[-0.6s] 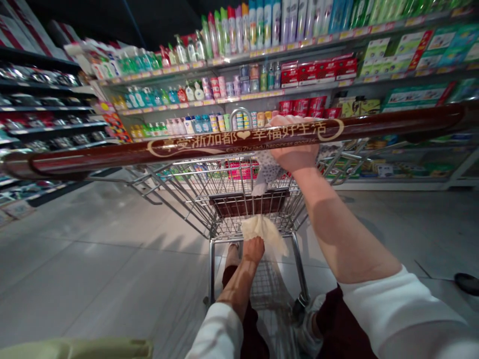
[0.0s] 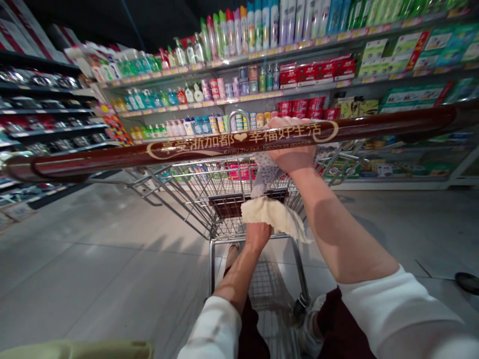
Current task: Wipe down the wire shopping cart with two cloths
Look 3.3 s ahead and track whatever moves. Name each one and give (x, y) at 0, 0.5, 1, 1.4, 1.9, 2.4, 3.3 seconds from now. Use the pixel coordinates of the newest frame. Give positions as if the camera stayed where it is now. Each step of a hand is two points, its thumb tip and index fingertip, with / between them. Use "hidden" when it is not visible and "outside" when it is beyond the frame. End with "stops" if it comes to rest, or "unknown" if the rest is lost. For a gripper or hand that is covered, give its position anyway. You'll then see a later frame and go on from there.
cream cleaning cloth: (271, 214) (270, 217) (269, 221) (261, 203) (260, 205) (260, 197) (251, 203)
grey patterned cloth: (265, 169) (266, 168) (265, 167) (260, 168) (259, 165) (259, 163) (286, 210)
right hand: (267, 130)/(269, 134) (268, 128)/(269, 133) (268, 130)/(267, 134) (266, 132)/(268, 133) (266, 136)/(264, 136) (266, 144)/(266, 141) (276, 213)/(279, 209)

